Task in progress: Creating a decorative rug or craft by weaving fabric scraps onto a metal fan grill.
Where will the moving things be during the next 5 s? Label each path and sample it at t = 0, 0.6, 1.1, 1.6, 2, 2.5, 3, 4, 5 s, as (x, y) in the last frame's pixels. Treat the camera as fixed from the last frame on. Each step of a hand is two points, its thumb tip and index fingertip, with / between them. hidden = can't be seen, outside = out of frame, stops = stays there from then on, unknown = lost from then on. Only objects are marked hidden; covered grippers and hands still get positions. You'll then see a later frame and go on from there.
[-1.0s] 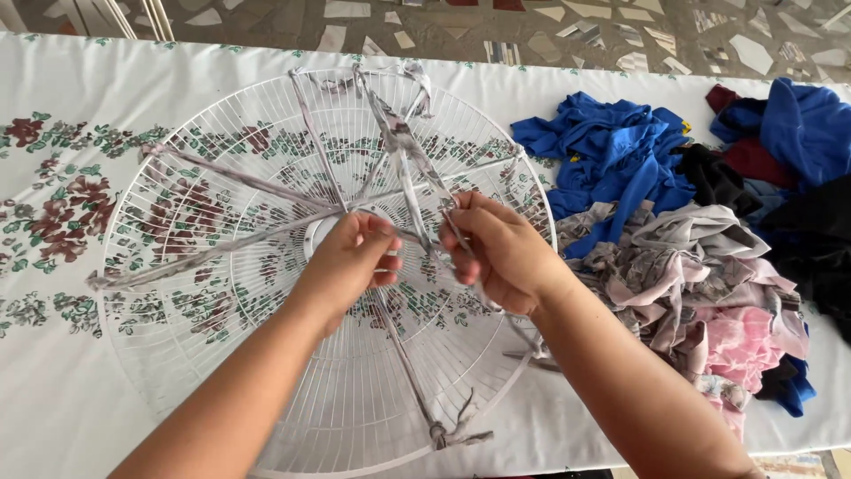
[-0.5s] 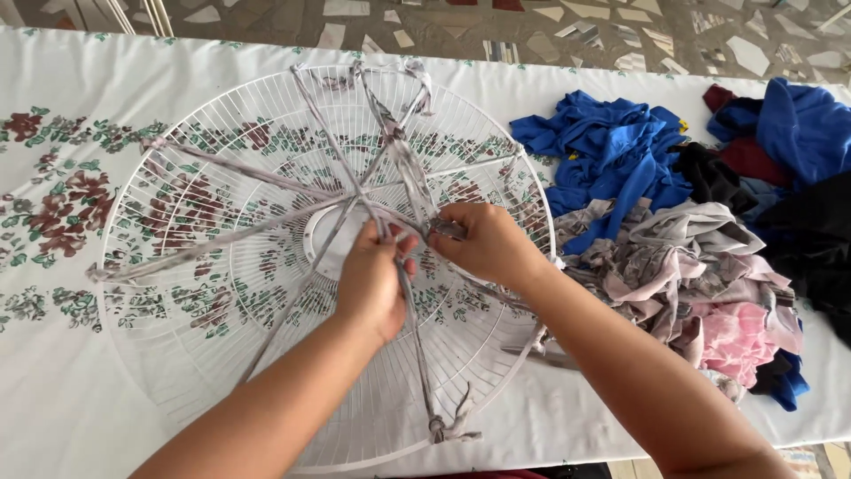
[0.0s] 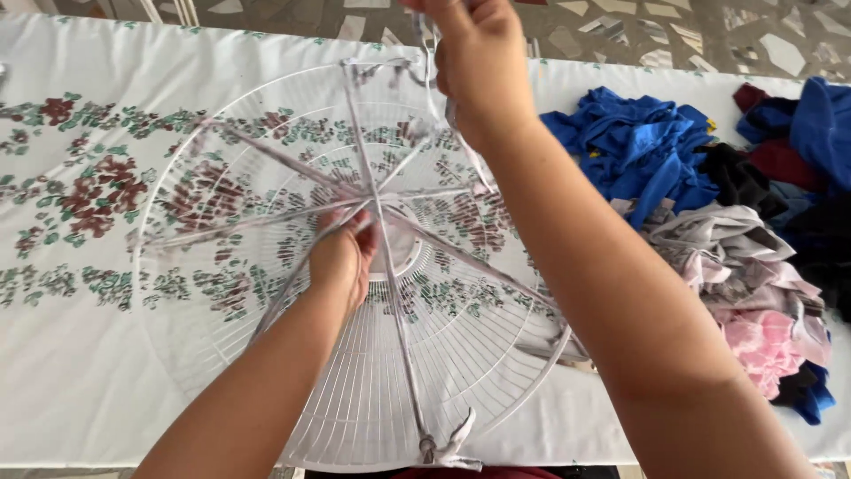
white wire fan grill: (359, 255) (368, 252) (366, 254) (387, 241) (403, 237) (396, 225) stops
long gray fabric strip: (445, 113) (418, 151) (399, 256) (426, 264) (437, 264) (432, 266) (421, 269) (447, 269) (432, 274)
left hand: (353, 223)/(354, 204) (375, 217)/(390, 215) (337, 422)/(347, 412) (464, 429)/(484, 396) (490, 427)/(460, 363) outside (459, 377)/(427, 324) (463, 454)/(454, 447) (477, 435)/(494, 399)
right hand: outside/(414, 3) (402, 160)/(405, 168) (407, 476)/(387, 469) (555, 384)/(527, 366) (521, 399)/(509, 405) (475, 405)/(477, 423) outside (516, 393)/(492, 422) (479, 425)/(485, 465)

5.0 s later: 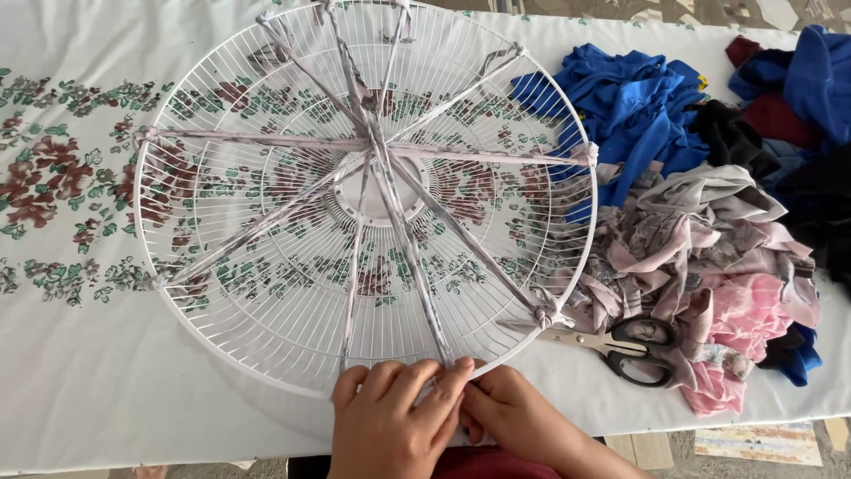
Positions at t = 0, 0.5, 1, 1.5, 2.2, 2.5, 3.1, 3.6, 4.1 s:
white wire fan grill: (370, 193) (364, 192) (369, 201) (366, 193) (361, 202) (362, 198) (361, 198) (366, 212) (363, 212)
long gray fabric strip: (406, 239) (419, 241) (407, 255) (382, 214) (410, 210) (384, 172) (384, 196) (367, 188) (407, 227)
left hand: (452, 395)/(467, 359) (460, 424)/(467, 346) (392, 171)/(376, 196) (333, 72)/(339, 78) (380, 157)/(374, 174) (379, 124)/(379, 159) (366, 97)/(396, 132) (328, 60)/(349, 77) (386, 170)/(383, 191)
right hand: (458, 388)/(463, 425) (491, 459)/(525, 469) (461, 432)/(474, 438) (462, 427)/(481, 436) (450, 275)/(463, 264) (384, 199)/(389, 225) (396, 268)/(431, 293) (406, 324)/(446, 342) (427, 284)/(453, 280)

